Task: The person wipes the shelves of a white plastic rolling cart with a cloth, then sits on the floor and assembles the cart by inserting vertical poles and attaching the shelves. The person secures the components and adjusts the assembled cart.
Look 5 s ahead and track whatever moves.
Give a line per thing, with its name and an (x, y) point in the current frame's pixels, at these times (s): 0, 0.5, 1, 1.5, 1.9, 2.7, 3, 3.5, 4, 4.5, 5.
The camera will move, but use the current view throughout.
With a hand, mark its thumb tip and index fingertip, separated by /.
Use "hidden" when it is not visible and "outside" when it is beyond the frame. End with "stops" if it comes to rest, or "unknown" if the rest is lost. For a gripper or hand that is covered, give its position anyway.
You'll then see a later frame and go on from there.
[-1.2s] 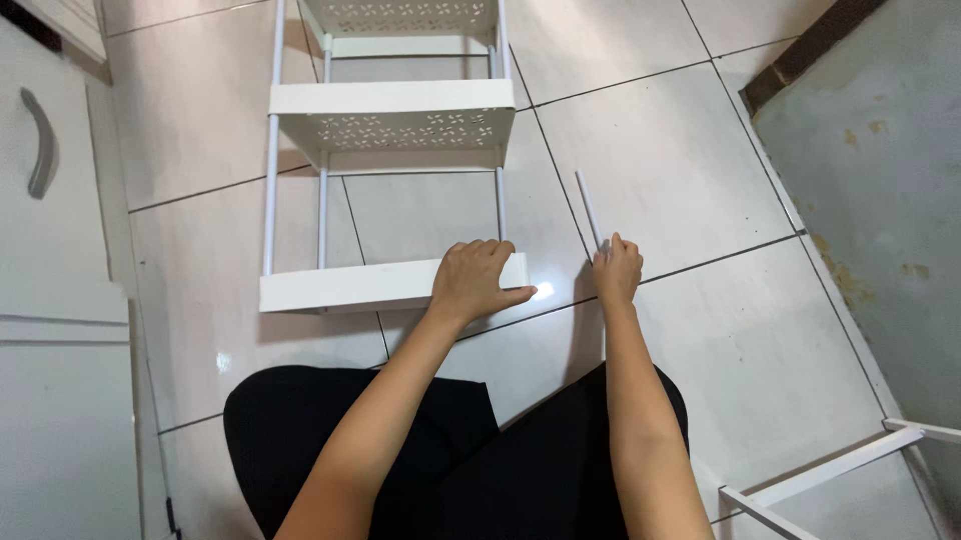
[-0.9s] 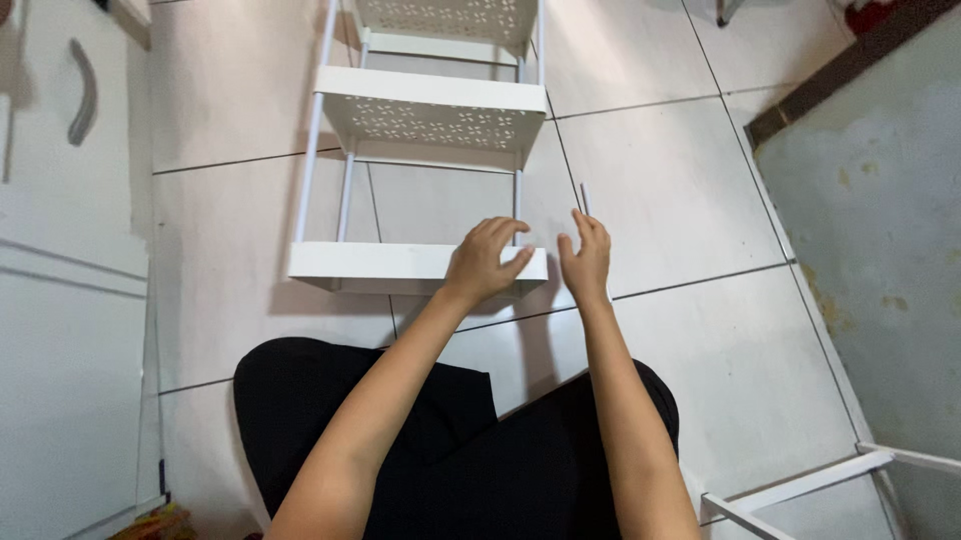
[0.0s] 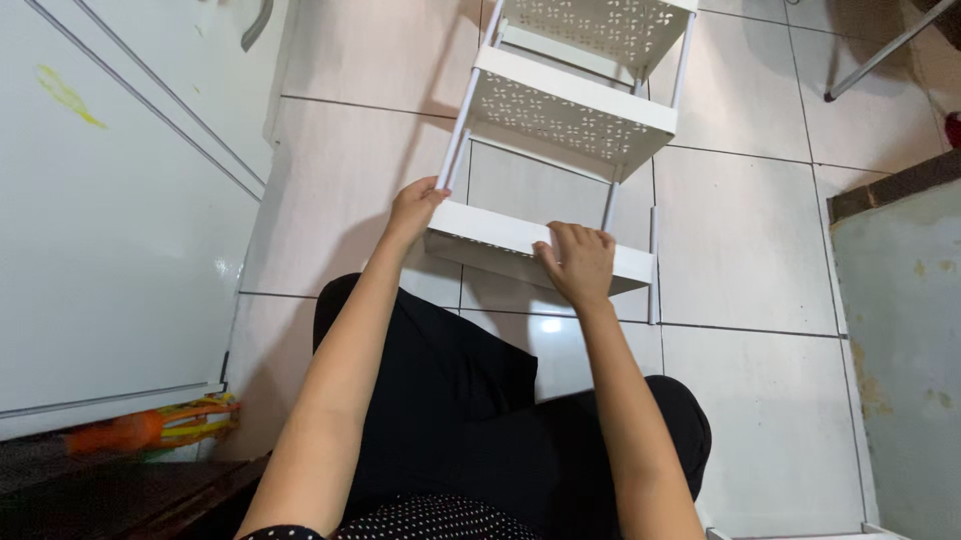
white plastic tiered cart frame: (571, 108) (584, 112) (583, 115) (586, 105) (574, 79) (610, 50) (662, 72) (652, 61) (660, 66) stops
white shelf tray with stickers: (538, 251) (561, 260) (567, 261) (563, 256) (523, 233) (529, 226) (570, 242) (564, 234) (555, 236) stops
left hand: (444, 192)/(449, 185) (468, 203)/(474, 200) (468, 204)/(475, 203) (462, 201)/(477, 204) (478, 149)/(483, 154) (613, 201)/(610, 163) (579, 184)/(582, 143) (520, 154)/(510, 123) (625, 228)/(631, 190) (645, 268)/(633, 213) (608, 202)/(608, 155)
right hand: (538, 243)/(552, 227) (497, 258)/(518, 221) (491, 253)/(495, 222) (549, 259)/(559, 231) (555, 236)/(558, 215) (585, 248)/(586, 235) (595, 262)/(593, 256) (627, 259)/(622, 220) (663, 192)/(652, 180) (661, 193)/(651, 178) (657, 192)/(678, 165)

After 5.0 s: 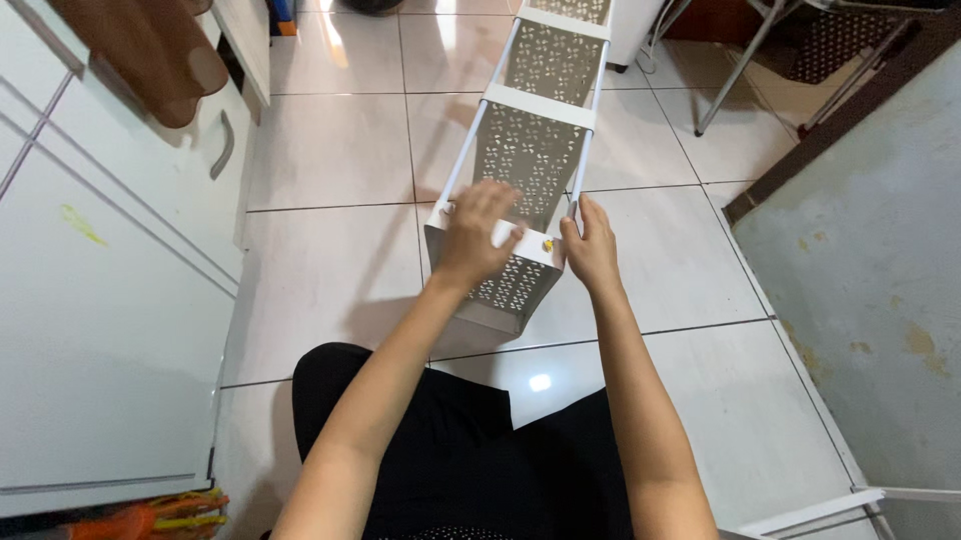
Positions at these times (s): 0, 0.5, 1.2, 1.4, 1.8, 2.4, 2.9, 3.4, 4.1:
white plastic tiered cart frame: (538, 123) (533, 121) (537, 122) (539, 117) (539, 111) (540, 119) (535, 117) (542, 126) (510, 121)
white shelf tray with stickers: (497, 270) (499, 270) (526, 271) (526, 268) (530, 269) (524, 267) (521, 268) (526, 274) (516, 271)
left hand: (524, 228)/(515, 193) (438, 212)/(453, 209) (472, 230)/(477, 213) (471, 229)/(475, 217) (469, 238)/(473, 228) (463, 229)/(470, 225) (459, 225)/(471, 211) (470, 215)/(484, 200) (467, 198)/(478, 199)
right hand: (566, 216)/(577, 193) (474, 233)/(481, 207) (475, 177)/(481, 199) (476, 178)/(485, 197) (475, 169)/(480, 191) (476, 172)/(483, 194) (563, 186)/(564, 169) (601, 229)/(606, 208) (585, 226)/(584, 203)

